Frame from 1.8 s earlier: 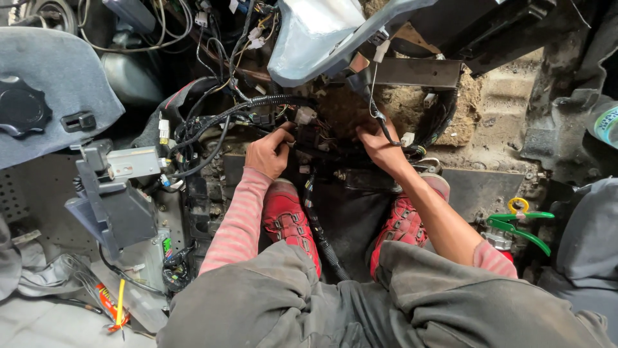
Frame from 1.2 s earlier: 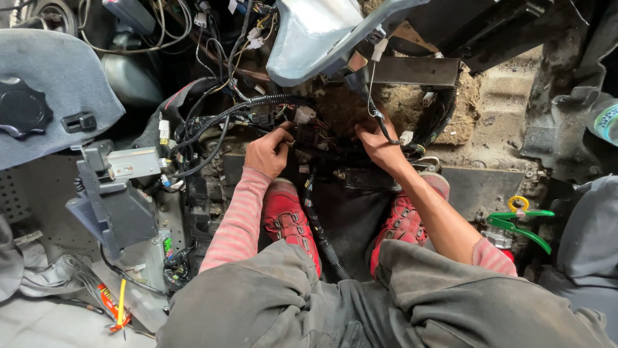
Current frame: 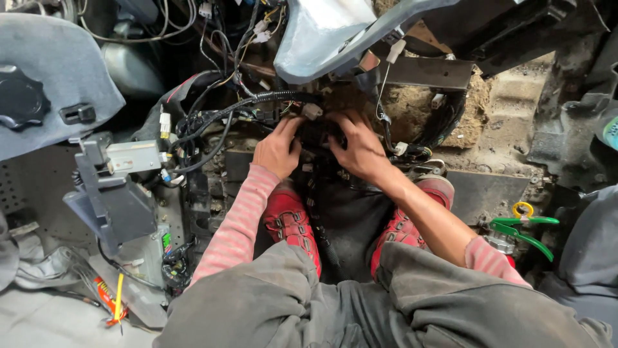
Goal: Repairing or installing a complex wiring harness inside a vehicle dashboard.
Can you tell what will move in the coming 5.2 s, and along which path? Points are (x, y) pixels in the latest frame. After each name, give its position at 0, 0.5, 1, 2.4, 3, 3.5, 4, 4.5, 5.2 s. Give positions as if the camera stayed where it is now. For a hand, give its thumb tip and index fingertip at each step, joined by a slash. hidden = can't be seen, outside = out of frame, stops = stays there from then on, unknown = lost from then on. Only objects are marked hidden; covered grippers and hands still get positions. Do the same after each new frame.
left hand: (296, 138)/(301, 116) (300, 141)/(301, 118) (295, 138)/(294, 121) (291, 138)/(306, 126) (304, 138)/(301, 123) (313, 128)/(299, 117) (297, 127)/(295, 122) (297, 132)/(297, 125) (303, 140)/(302, 123)
right hand: (331, 140)/(331, 116) (329, 149)/(327, 121) (321, 151)/(327, 129) (327, 150)/(330, 130) (324, 139)/(332, 129) (327, 130)/(330, 123) (324, 134)/(332, 126) (323, 142)/(328, 133) (322, 143)/(324, 123)

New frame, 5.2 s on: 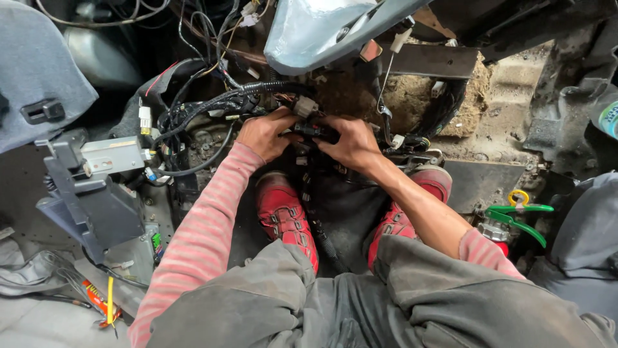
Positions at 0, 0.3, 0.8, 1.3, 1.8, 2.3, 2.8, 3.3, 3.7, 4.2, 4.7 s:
black wiring harness bundle: (309, 130) (308, 131) (307, 132) (315, 129) (308, 135) (306, 138) (297, 141) (265, 176) (176, 294) hidden hidden
left hand: (298, 140)/(297, 121) (297, 140)/(297, 120) (295, 138)/(295, 115) (315, 138)/(286, 97) (312, 133)/(297, 82) (261, 108)/(249, 91) (155, 83)/(170, 87) outside (10, 327)/(75, 291) (127, 333)/(124, 304) (144, 303)/(149, 264)
right hand: (318, 142)/(319, 121) (317, 142)/(320, 124) (319, 134)/(326, 100) (314, 118)/(318, 103) (310, 153)/(319, 103) (321, 145)/(296, 117) (314, 158)/(299, 115) (304, 165)/(296, 117) outside/(54, 334) outside outside

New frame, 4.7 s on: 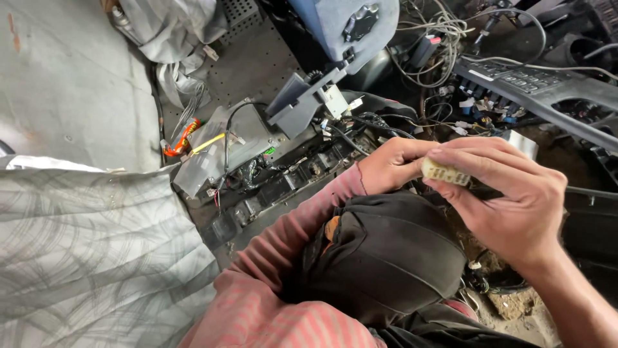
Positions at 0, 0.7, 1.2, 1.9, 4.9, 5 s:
black wiring harness bundle: hidden hidden (441, 194) (448, 191) (421, 141) (421, 141)
cable with pale yellow connector: (445, 172) (449, 168) (512, 138) (602, 127) hidden hidden
left hand: (433, 163)/(452, 155) (437, 166)/(457, 160) (446, 169)/(465, 152) (444, 119)/(445, 122) (213, 48)/(220, 46) (222, 50)/(229, 47)
right hand: (429, 178)/(436, 150) (430, 170)/(437, 142) (503, 147)/(520, 125) outside unknown

